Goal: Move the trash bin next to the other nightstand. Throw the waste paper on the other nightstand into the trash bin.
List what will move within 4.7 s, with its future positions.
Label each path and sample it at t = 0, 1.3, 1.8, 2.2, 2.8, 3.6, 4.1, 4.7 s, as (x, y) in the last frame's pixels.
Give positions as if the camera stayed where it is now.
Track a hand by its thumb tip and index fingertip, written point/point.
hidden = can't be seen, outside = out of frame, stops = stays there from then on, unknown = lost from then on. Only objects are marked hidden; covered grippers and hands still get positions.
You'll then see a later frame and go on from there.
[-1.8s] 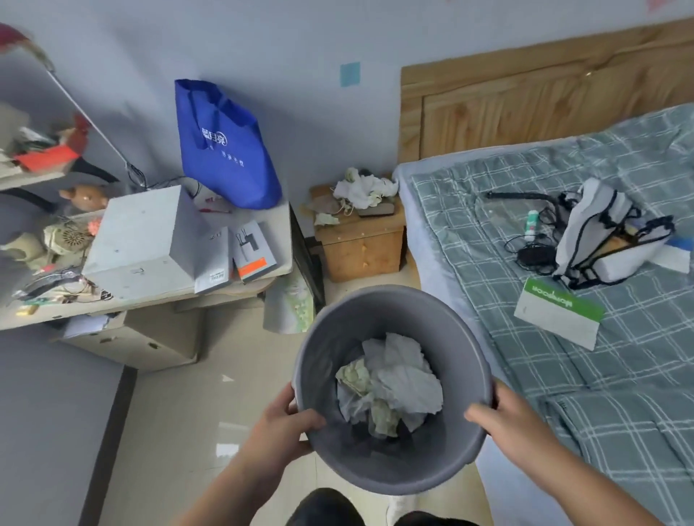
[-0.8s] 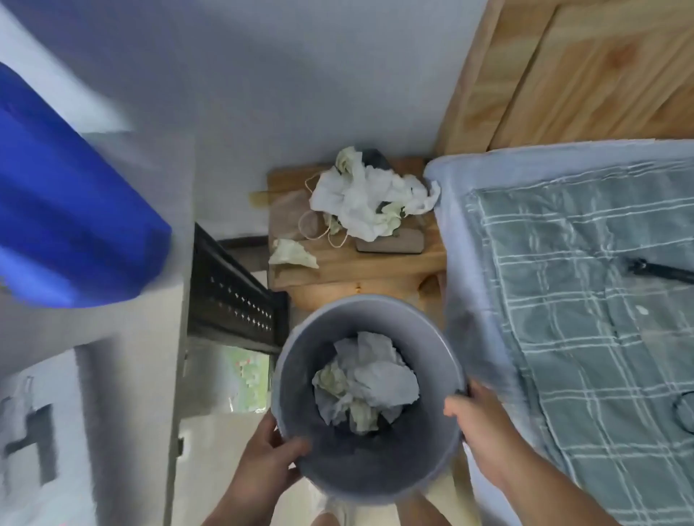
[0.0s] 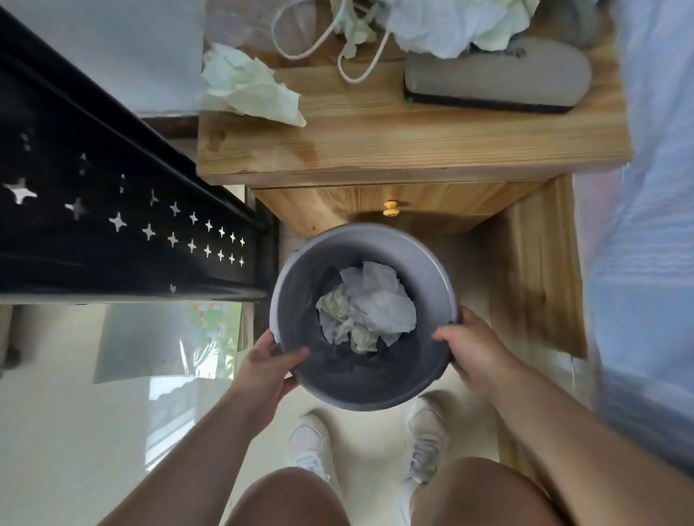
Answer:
crumpled pale yellow tissue: (249, 89) (249, 89) (274, 89) (265, 70) (288, 264) (353, 297) hidden hidden
crumpled white tissue: (439, 27) (439, 27) outside outside (482, 196) (395, 295) (400, 283) (400, 283)
crumpled pale green tissue: (504, 22) (504, 22) (504, 22) (504, 22) (504, 22) (504, 22) (504, 22) (468, 31)
left hand: (306, 358)/(302, 338) (297, 53)/(256, 17) (282, 122)/(284, 53) (298, 89)/(298, 60) (317, 289)/(279, 214) (348, 302)/(337, 276) outside outside
right hand: (436, 342)/(425, 318) outside outside outside (515, 204)/(547, 238) (425, 293)/(418, 283) outside/(543, 3) (492, 6)/outside

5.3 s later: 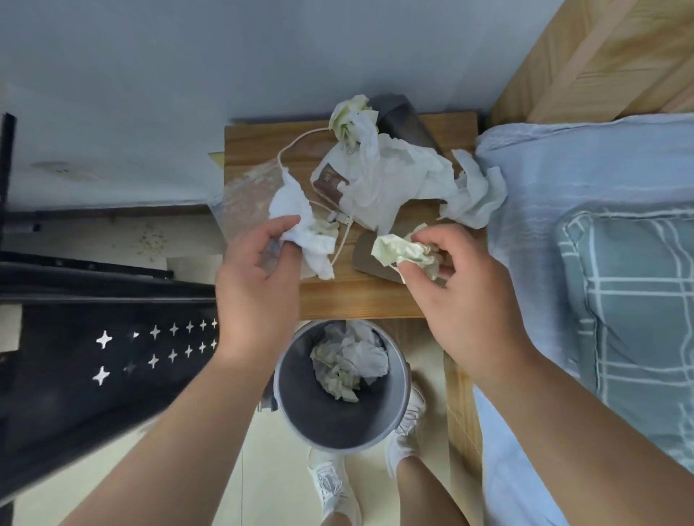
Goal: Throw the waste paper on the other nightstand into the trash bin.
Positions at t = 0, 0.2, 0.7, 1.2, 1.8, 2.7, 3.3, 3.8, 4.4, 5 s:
crumpled white tissue: (301, 226) (299, 302) (319, 373) (339, 376) (339, 376) (339, 376) (339, 376) (339, 376) hidden hidden
crumpled pale green tissue: (404, 252) (396, 303) (380, 359) (370, 375) (370, 375) (370, 375) (370, 375) (370, 375) hidden hidden
crumpled white tissue: (365, 152) (365, 152) (365, 152) (365, 152) (365, 152) (356, 161) (356, 234) (287, 366) (318, 409) (335, 399)
crumpled white tissue: (476, 190) (476, 190) (476, 190) (476, 190) (476, 190) (469, 182) (506, 187) (427, 322) (377, 380) (366, 362)
left hand: (290, 236)/(300, 216) (286, 319)/(290, 310) (304, 391)/(308, 388) (314, 408)/(314, 390) (383, 258)/(378, 235) (362, 172)/(367, 129) (354, 225)/(357, 182) (287, 356)/(285, 336) (322, 396)/(310, 369) (331, 349)/(335, 341)
right hand: (406, 265)/(415, 243) (391, 325)/(401, 301) (368, 386)/(376, 367) (374, 396)/(386, 367) (445, 255)/(442, 234) (490, 188)/(480, 165) (548, 188)/(535, 155) (455, 344)/(444, 322) (366, 391)/(375, 362) (396, 350)/(386, 348)

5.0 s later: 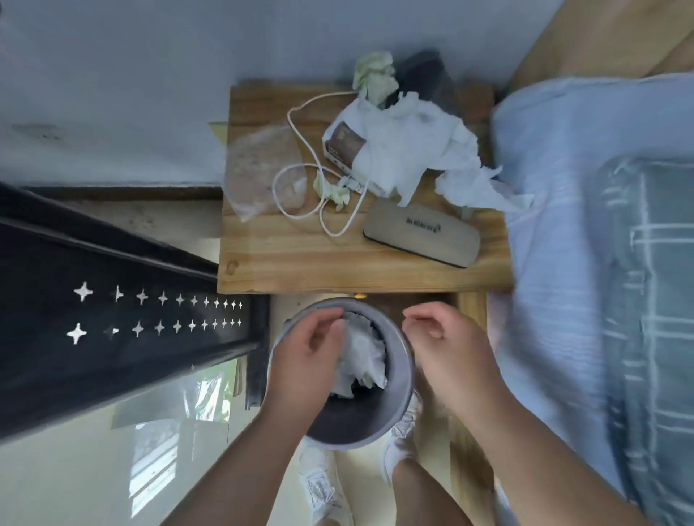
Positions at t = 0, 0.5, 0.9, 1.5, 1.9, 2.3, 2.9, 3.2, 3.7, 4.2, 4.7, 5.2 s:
large crumpled white tissue: (412, 141) (412, 141) (432, 152) (391, 161) (312, 315) (313, 371) (323, 370) (322, 371) hidden hidden hidden hidden
crumpled white tissue: (479, 190) (479, 190) (478, 187) (511, 194) (437, 333) (373, 368) (359, 363) (358, 361) (358, 361) hidden hidden hidden
clear plastic bag: (264, 170) (264, 170) (264, 170) (264, 170) (264, 170) (264, 170) (264, 170) (264, 170) (264, 170) (258, 159) (262, 169) (246, 142)
crumpled pale green tissue ball: (374, 76) (374, 76) (374, 76) (374, 76) (374, 76) (374, 76) (374, 76) (374, 76) (374, 76) (368, 82) (362, 97) (384, 49)
left hand: (338, 321)/(344, 311) (420, 166)/(421, 128) (402, 156)/(412, 120) (368, 169)/(403, 152) (288, 332)/(312, 329) (298, 383)/(311, 391) (320, 383)/(309, 364) (310, 371)/(312, 359) (284, 261)/(296, 259) (277, 158)/(274, 127) (274, 173)/(268, 156) (226, 117)/(233, 118)
right hand: (410, 321)/(400, 319) (468, 185)/(497, 135) (485, 183)/(477, 175) (534, 206)/(529, 192) (449, 333)/(450, 332) (388, 364)/(383, 363) (366, 376)/(372, 353) (382, 361)/(384, 340) (409, 261)/(405, 243) (382, 74)/(376, 55) (372, 85)/(363, 72) (388, 23)/outside

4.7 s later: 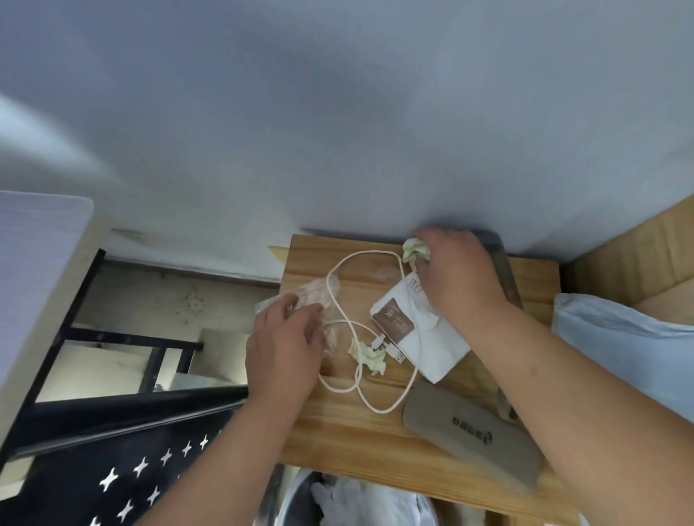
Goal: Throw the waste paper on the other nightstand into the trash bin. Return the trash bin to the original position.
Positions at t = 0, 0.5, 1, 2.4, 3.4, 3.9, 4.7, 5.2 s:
gray round trash bin: (358, 505) (358, 505) (358, 505) (358, 505) (358, 505) (358, 505) (358, 505) outside
clear plastic bag: (309, 304) (297, 294) (302, 426) (352, 503) (352, 503) (352, 503) (352, 503) hidden
crumpled pale green tissue ball: (416, 252) (443, 234) (460, 435) (379, 468) (379, 468) (379, 468) (379, 468) hidden
small pale green paper scrap: (369, 357) (369, 357) (369, 357) (369, 357) (369, 363) outside outside outside
left hand: (319, 328)/(316, 307) (280, 300)/(287, 293) (259, 474)/(272, 505) outside (284, 518)/(302, 518) outside outside outside
right hand: (429, 259)/(420, 242) (451, 239)/(452, 214) outside/(489, 491) (392, 490)/(391, 479) (388, 374)/(384, 352) outside outside outside

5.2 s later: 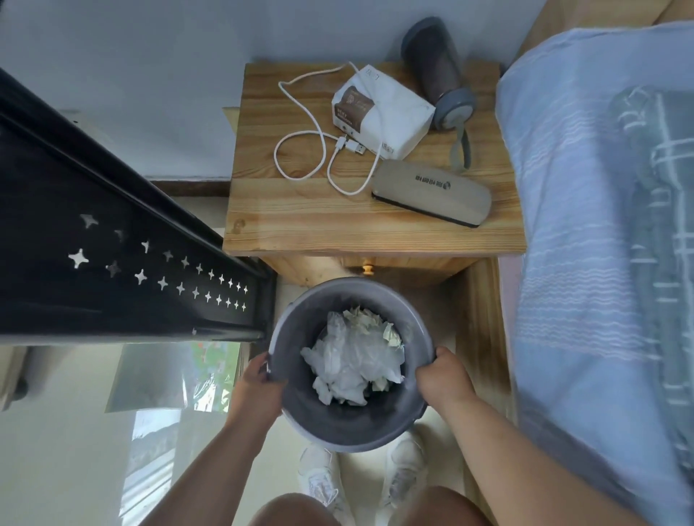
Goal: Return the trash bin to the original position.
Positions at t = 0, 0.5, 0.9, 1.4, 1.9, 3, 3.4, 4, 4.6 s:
gray round trash bin: (351, 364) outside hidden hidden hidden hidden hidden hidden hidden
left hand: (280, 388)/(278, 357) outside/(82, 490) unknown
right hand: (420, 371)/(418, 362) outside unknown

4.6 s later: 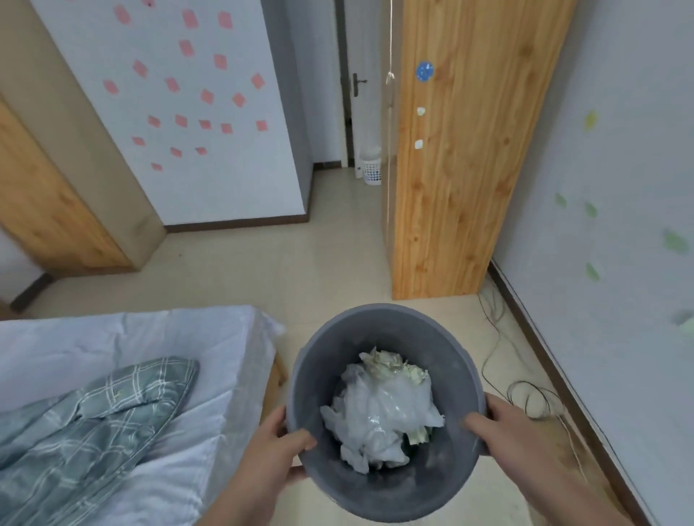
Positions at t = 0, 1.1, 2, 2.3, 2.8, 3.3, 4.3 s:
gray round trash bin: (386, 412) (310, 179) (287, 142) (274, 136) (246, 140) (249, 171) (261, 207)
left hand: (312, 453)/(318, 407) (284, 192)/(284, 186) (266, 146)/(269, 144) (257, 140)/(258, 139) (231, 147)/(230, 144) (237, 178)/(236, 175) (251, 211)/(246, 213)
right hand: (466, 429)/(450, 415) (338, 178)/(334, 179) (306, 143)/(305, 144) (293, 138)/(290, 137) (262, 137)/(261, 139) (263, 169)/(261, 169) (273, 204)/(275, 206)

